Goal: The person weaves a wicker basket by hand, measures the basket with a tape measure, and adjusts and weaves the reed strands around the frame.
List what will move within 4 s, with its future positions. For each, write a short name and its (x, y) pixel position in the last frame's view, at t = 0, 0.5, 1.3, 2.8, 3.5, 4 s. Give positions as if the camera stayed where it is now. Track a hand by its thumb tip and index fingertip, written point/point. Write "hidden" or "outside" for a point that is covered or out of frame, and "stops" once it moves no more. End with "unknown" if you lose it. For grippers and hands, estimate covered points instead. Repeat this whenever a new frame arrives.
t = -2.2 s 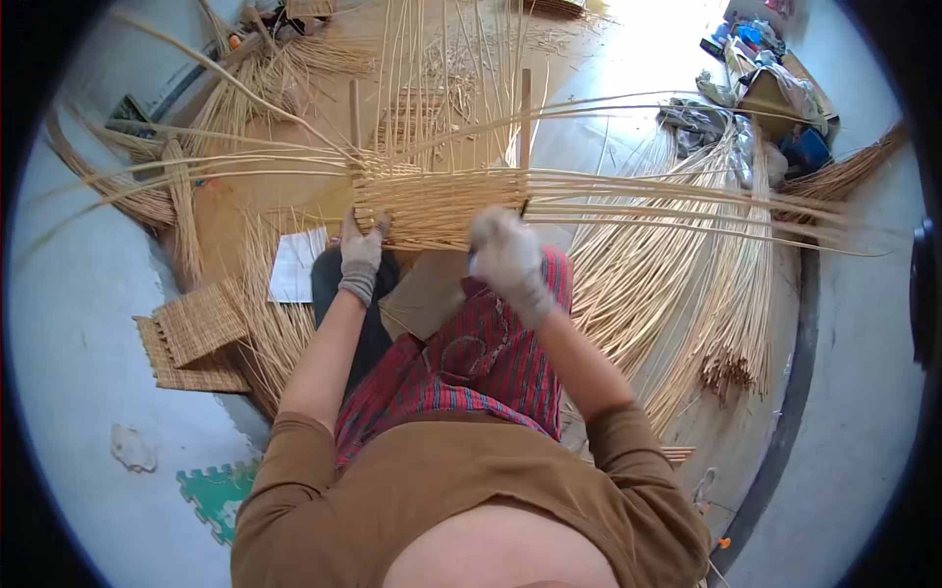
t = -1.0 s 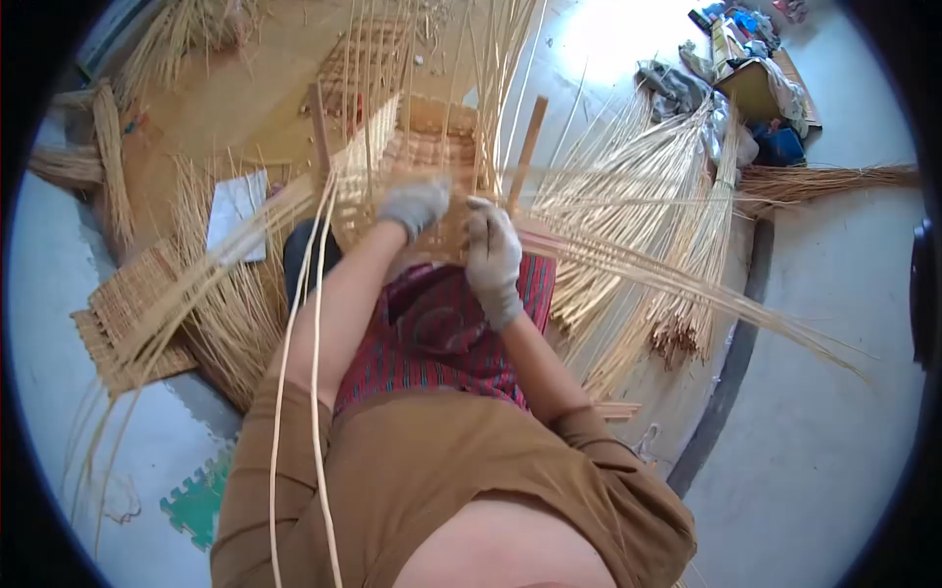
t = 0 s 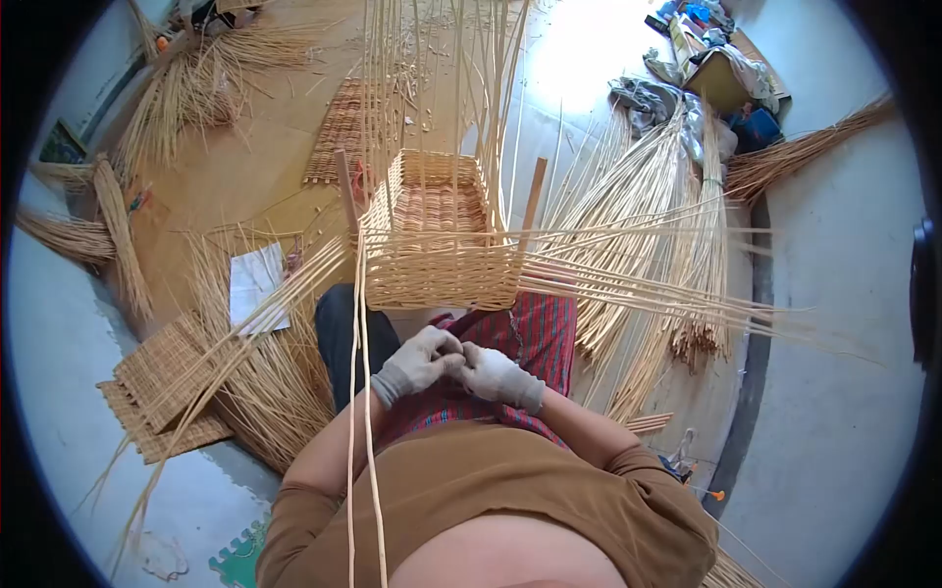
rectangular wicker basket with long reed strands: (439, 231) (439, 231) (440, 233) (443, 251) (445, 241) (442, 241)
small white tape measure: hidden (471, 345) (487, 180) (569, 185) (532, 404) (532, 404)
left hand: (455, 351)/(452, 346) (452, 341)/(465, 331) (359, 164)/(366, 139) (352, 178)/(355, 158) (404, 302)/(401, 278) (424, 263)/(391, 224)
right hand: (449, 364)/(461, 358) (460, 357)/(470, 289) (465, 172)/(476, 173) (568, 181)/(552, 157) (480, 248)/(478, 248) (477, 261)/(471, 246)

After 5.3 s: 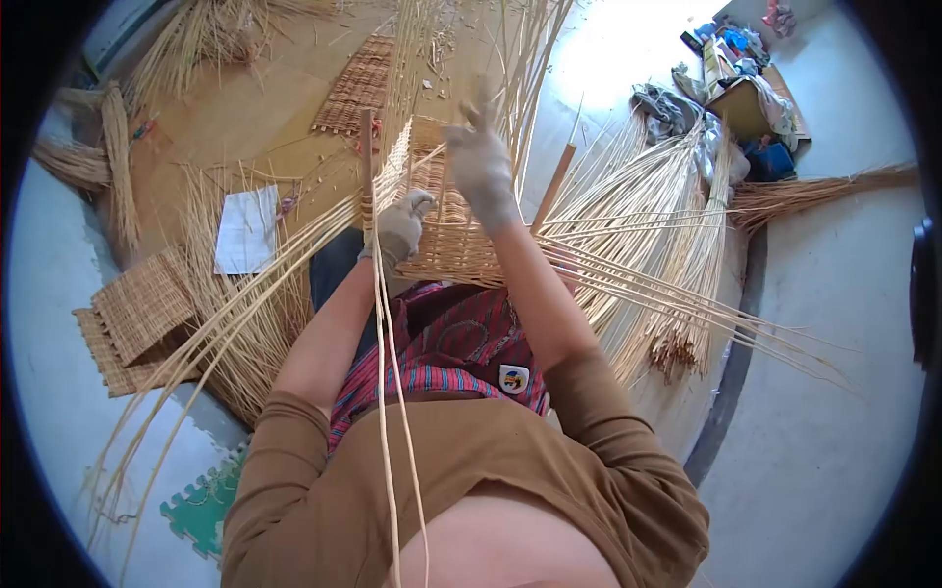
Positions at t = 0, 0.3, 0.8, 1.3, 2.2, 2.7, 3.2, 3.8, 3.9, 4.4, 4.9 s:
left hand: (427, 203)/(429, 202) (447, 205)/(435, 222) (485, 208)/(476, 210) (455, 237)/(447, 223) (324, 223)/(343, 207) (403, 216)/(378, 191) (404, 204)/(383, 191) (407, 209)/(388, 202) (385, 227)/(376, 214) (457, 209)/(450, 222) (498, 210)/(498, 205)
right hand: (458, 145)/(477, 94) (541, 233)/(532, 232) (525, 164)/(536, 138) (506, 247)/(520, 210) (500, 200)/(483, 232) (491, 217)/(489, 209) (411, 116)/(413, 79) (510, 225)/(507, 219) (518, 230)/(520, 227) (536, 182)/(563, 150) (598, 236)/(603, 231)

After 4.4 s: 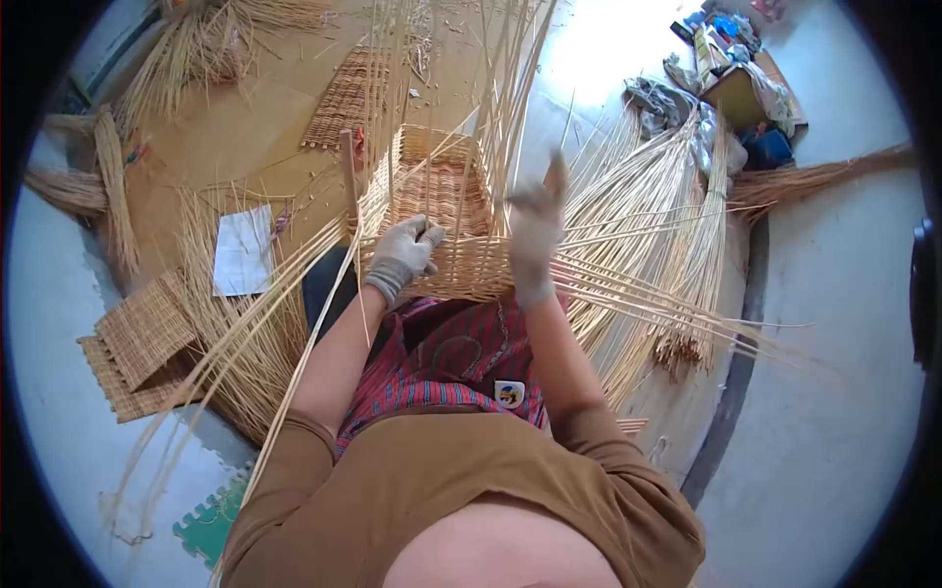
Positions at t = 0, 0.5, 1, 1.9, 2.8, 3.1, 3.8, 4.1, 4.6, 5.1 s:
left hand: (440, 229)/(435, 241) (482, 226)/(482, 221) (504, 248)/(502, 246) (452, 251)/(457, 235) (365, 240)/(351, 234) (366, 262)/(352, 243) (362, 261)/(353, 230) (365, 263)/(356, 231) (373, 252)/(359, 235) (400, 227)/(385, 187)
right hand: (517, 198)/(543, 162) (587, 249)/(592, 242) (622, 226)/(635, 210) (525, 228)/(537, 214) (487, 215)/(508, 191) (385, 178)/(427, 176) (370, 169)/(375, 162) (365, 171)/(360, 161) (488, 233)/(468, 241) (499, 241)/(495, 237)

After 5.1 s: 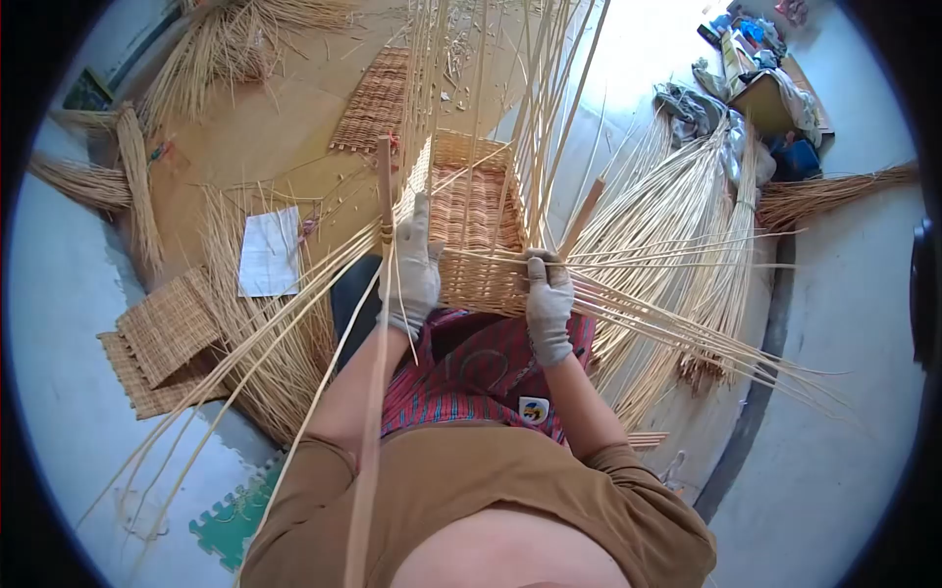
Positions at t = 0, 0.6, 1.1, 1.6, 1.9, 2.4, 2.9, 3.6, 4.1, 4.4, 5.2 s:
rectangular wicker basket with long reed strands: (467, 225) (474, 227) (466, 232) (453, 234) (450, 232) (446, 223) (457, 229) stops
left hand: (432, 241)/(418, 200) (458, 250)/(441, 210) (488, 282)/(507, 248) (387, 273)/(379, 263) (385, 273)/(372, 264) (389, 255)/(397, 221) (398, 247)/(396, 219) (398, 288)/(396, 270) (469, 234)/(457, 226) (503, 251)/(500, 209) (395, 262)/(375, 249)
right hand: (533, 259)/(529, 254) (568, 263)/(579, 249) (595, 296)/(605, 267) (383, 339)/(371, 308) (371, 338)/(355, 291) (443, 311)/(440, 306) (415, 164)/(415, 119) (430, 233)/(437, 230) (501, 193)/(519, 157) (580, 246)/(580, 235) (517, 280)/(520, 259)

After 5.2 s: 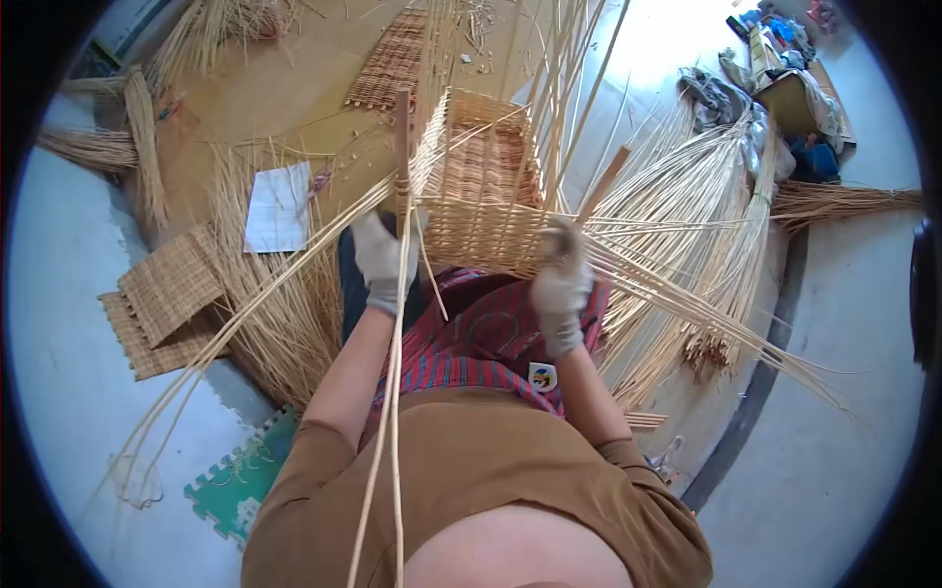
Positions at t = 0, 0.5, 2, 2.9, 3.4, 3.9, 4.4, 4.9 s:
left hand: (412, 216)/(392, 202) (407, 239)/(402, 224) (397, 201)/(381, 194) (426, 191)/(416, 173) (443, 220)/(428, 194) (510, 228)/(539, 196) (557, 243)/(572, 210) (572, 166)/(571, 137)
right hand: (541, 242)/(545, 220) (503, 233)/(488, 225) (534, 230)/(562, 183) (469, 120)/(466, 77) (563, 220)/(561, 214) (600, 209)/(615, 187) (613, 242)/(627, 217) (570, 208)/(599, 186)

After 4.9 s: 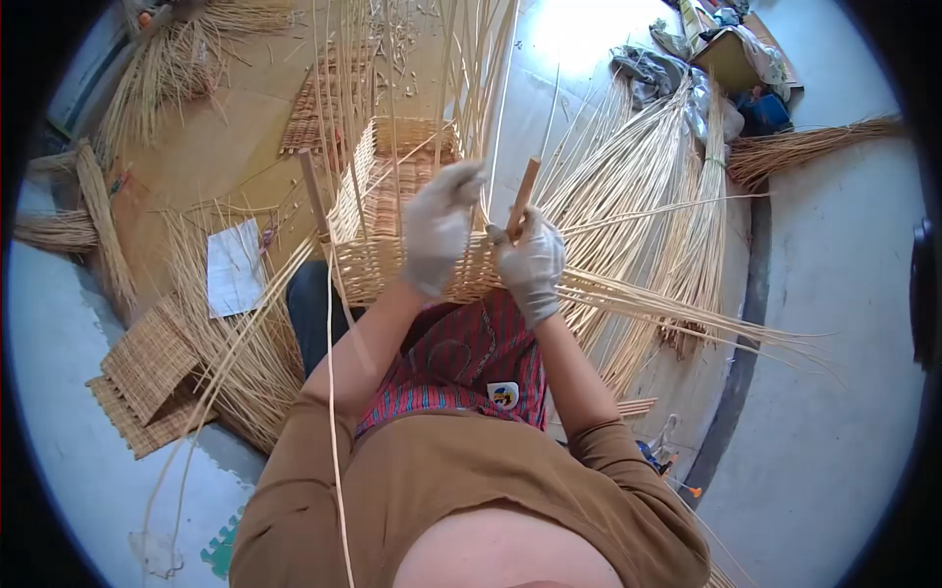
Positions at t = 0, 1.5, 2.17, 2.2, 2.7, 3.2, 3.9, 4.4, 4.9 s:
rectangular wicker basket with long reed strands: (411, 213) (410, 220) (400, 216) (402, 215) (400, 215) (395, 218) (396, 219) (393, 220) (403, 218)
left hand: (478, 194)/(474, 162) (342, 273)/(331, 246) (371, 273)/(386, 230) (378, 269)/(391, 227) (441, 259)/(463, 227) (328, 272)/(321, 264) (349, 243)/(345, 230) (402, 268)/(406, 229) (465, 257)/(494, 222)
right hand: (494, 230)/(520, 201) (424, 223)/(399, 228) (488, 210)/(505, 183) (500, 226)/(511, 206) (581, 268)/(585, 247) (318, 329)/(304, 306) (377, 182)/(371, 141) (454, 186)/(456, 148) (535, 182)/(554, 149)

